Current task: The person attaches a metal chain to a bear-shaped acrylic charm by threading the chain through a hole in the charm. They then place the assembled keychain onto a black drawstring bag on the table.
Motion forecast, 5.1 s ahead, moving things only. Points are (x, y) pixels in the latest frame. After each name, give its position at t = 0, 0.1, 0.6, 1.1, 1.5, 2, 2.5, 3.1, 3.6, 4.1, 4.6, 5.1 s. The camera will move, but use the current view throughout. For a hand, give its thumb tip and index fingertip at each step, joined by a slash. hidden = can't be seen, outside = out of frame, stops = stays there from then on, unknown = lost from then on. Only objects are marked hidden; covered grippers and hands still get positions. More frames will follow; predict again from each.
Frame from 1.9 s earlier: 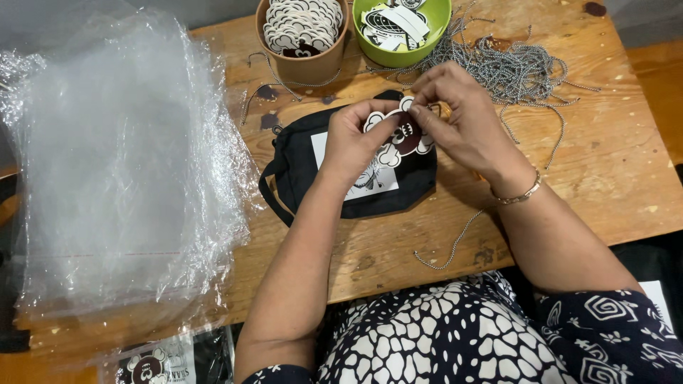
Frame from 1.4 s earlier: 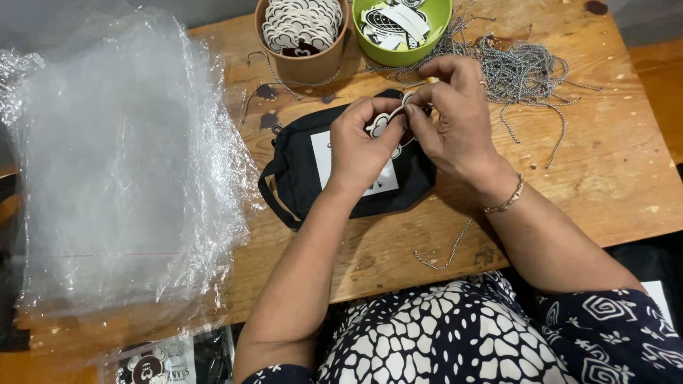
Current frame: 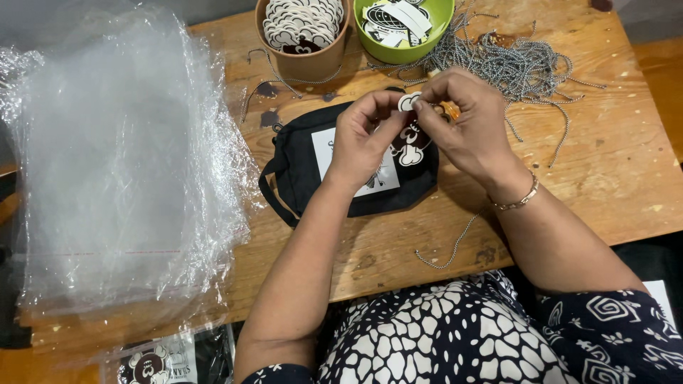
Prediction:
brown and white skull-and-crossbones charm: (409, 132) (409, 132) (404, 100) (396, 106) (407, 89) (393, 81) (400, 104) (397, 120) (402, 115) (396, 118) (398, 117) (412, 128)
left hand: (407, 113)/(407, 106) (404, 111)/(408, 105) (386, 103)/(383, 94) (392, 105)/(387, 91) (415, 132)/(407, 117) (390, 111)/(389, 106) (383, 101)/(379, 102) (390, 100)/(389, 99) (396, 109)/(391, 103) (402, 114)/(403, 108) (407, 114)/(409, 114) (407, 114)/(411, 103)
right hand: (416, 100)/(427, 110) (418, 99)/(428, 108) (426, 90)/(428, 94) (415, 105)/(421, 112) (427, 88)/(434, 95) (436, 84)/(438, 86) (420, 105)/(428, 111) (407, 108)/(417, 112) (421, 93)/(426, 94) (410, 102)/(418, 103) (410, 100)/(418, 103) (410, 99)/(416, 96)

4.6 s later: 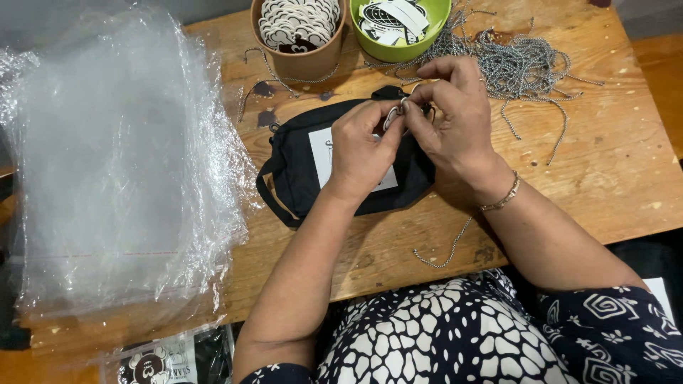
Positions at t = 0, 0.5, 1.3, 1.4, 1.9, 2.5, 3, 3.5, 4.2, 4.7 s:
brown and white skull-and-crossbones charm: (395, 116) (409, 126) (408, 141) (409, 142) (409, 142) (405, 142) (393, 149) (394, 147) stops
short metal ball chain: hidden hidden hidden hidden hidden (401, 111) (381, 124) (387, 120) stops
left hand: (404, 113)/(405, 112) (404, 113)/(408, 101) (389, 117)/(395, 114) (387, 120)/(395, 115) (395, 120)/(399, 115) (389, 110)/(392, 120) (369, 101)/(373, 103) (387, 114)/(374, 96) (389, 113)/(392, 120) (381, 105)/(384, 121)
right hand: (407, 98)/(415, 101) (406, 98)/(412, 94) (398, 114)/(402, 111) (399, 114)/(401, 110) (401, 112)/(405, 108) (399, 113)/(403, 108) (387, 122)/(391, 120) (392, 122)/(396, 117) (387, 122)/(392, 119) (390, 113)/(407, 115)

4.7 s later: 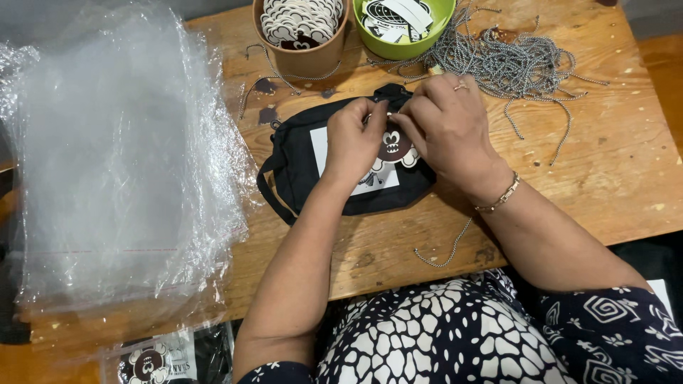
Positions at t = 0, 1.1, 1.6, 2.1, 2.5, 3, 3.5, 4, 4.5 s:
brown and white skull-and-crossbones charm: (393, 143) (396, 143) (400, 153) (401, 156) (406, 152) (409, 155) (405, 154) (417, 173) (396, 135)
short metal ball chain: (387, 115) (407, 109) (403, 122) (398, 125) (408, 117) (411, 115) (407, 131) hidden hidden
left hand: (383, 104)/(386, 120) (381, 110)/(386, 121) (391, 109)/(398, 108) (388, 103)/(400, 103) (406, 114)/(406, 98) (412, 136)/(399, 105) (380, 131)/(359, 91) (372, 118)/(361, 102) (365, 114)/(355, 104)
right hand: (393, 111)/(409, 113) (410, 111)/(415, 95) (409, 106)/(406, 101) (400, 114)/(398, 109) (408, 109)/(404, 108) (415, 103)/(412, 101) (406, 120)/(403, 113) (441, 168)/(438, 175) (403, 106)/(405, 101)

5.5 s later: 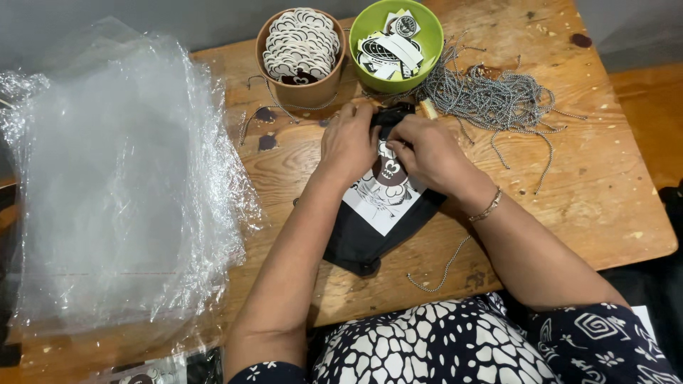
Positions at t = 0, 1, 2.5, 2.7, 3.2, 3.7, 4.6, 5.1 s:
brown and white skull-and-crossbones charm: (391, 169) (385, 166) (388, 186) (389, 189) (390, 185) stops
black pouch with white printed patch: (379, 194) (379, 195) (379, 206) (381, 211) stops
left hand: (378, 127)/(375, 113) (380, 122)/(380, 112) (381, 136)/(374, 140) (388, 146)/(382, 140) (389, 151)/(376, 140) (386, 139)/(377, 137) (389, 130)/(382, 138) (375, 132)/(369, 119)
right hand: (392, 145)/(391, 142) (386, 140)/(386, 136) (390, 158)/(395, 158) (391, 164)/(397, 163) (394, 153)/(396, 153) stops

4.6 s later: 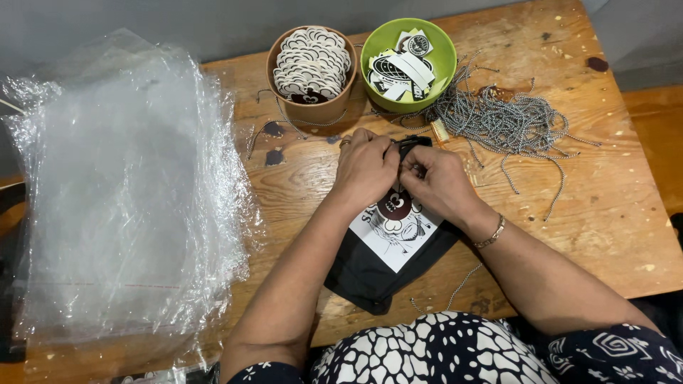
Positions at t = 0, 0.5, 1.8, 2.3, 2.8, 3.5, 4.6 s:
brown and white skull-and-crossbones charm: (395, 203) (395, 201) (402, 208) (401, 214) (404, 213) (410, 202) (405, 196)
black pouch with white printed patch: (386, 231) (387, 230) (394, 228) (394, 229) (396, 230) (396, 237) (399, 240)
short metal ball chain: hidden (397, 172) (412, 193) (411, 198) (414, 195) (415, 182) (412, 174)
left hand: (397, 149)/(390, 155) (383, 150)/(378, 135) (409, 151)/(409, 152) (407, 156)/(407, 149) (389, 160)/(379, 134) (395, 167)/(398, 172) (396, 162)/(409, 156)
right hand: (399, 172)/(405, 171) (404, 174)/(405, 173) (414, 190)/(416, 191) (413, 194)/(414, 195) (414, 192)/(416, 192) (418, 183)/(422, 178) (418, 174)/(416, 172)

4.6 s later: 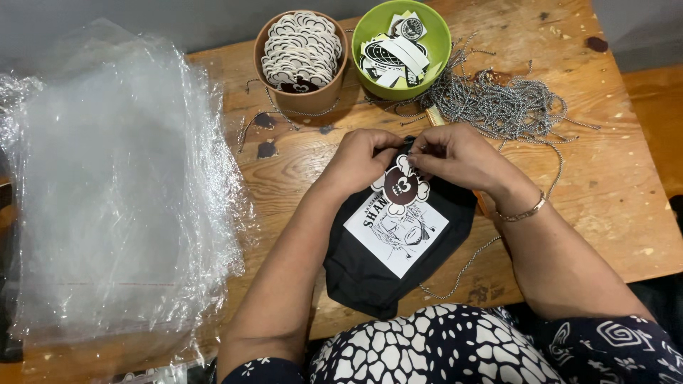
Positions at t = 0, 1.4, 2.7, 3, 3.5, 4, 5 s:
brown and white skull-and-crossbones charm: (401, 186) (407, 189) (412, 185) (412, 186) (417, 189) stops
black pouch with white printed patch: (396, 230) (404, 234) (406, 233) (407, 234) stops
short metal ball chain: (408, 163) (406, 155) (403, 147) (404, 148) (407, 149) stops
left hand: (392, 150)/(405, 145) (398, 169)/(400, 156) (398, 148)/(400, 143) (399, 147)/(402, 144) (405, 148)/(404, 145) (403, 154)/(407, 142) (405, 147)/(410, 142)
right hand: (414, 163)/(411, 161) (408, 160)/(403, 155) (410, 151)/(409, 147) (409, 153)/(412, 146) stops

